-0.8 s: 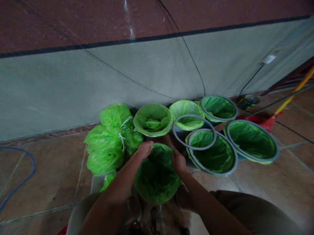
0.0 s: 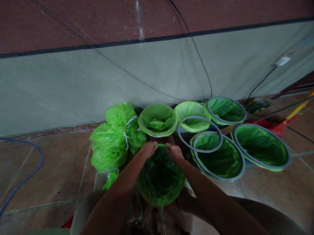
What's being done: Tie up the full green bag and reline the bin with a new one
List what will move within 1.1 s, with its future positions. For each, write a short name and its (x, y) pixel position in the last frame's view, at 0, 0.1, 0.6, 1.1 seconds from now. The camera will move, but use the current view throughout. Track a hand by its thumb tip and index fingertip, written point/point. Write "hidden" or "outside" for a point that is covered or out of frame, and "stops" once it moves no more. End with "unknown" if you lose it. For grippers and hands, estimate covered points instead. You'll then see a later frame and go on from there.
grey plastic bin rim ring: (200, 134) (200, 134) (200, 134) (194, 129)
left hand: (157, 148)/(158, 147) (155, 149)/(156, 145) (142, 149)/(140, 144) (134, 140)/(137, 143)
right hand: (166, 148)/(164, 146) (167, 149)/(166, 146) (190, 147)/(187, 150) (195, 151)/(194, 153)

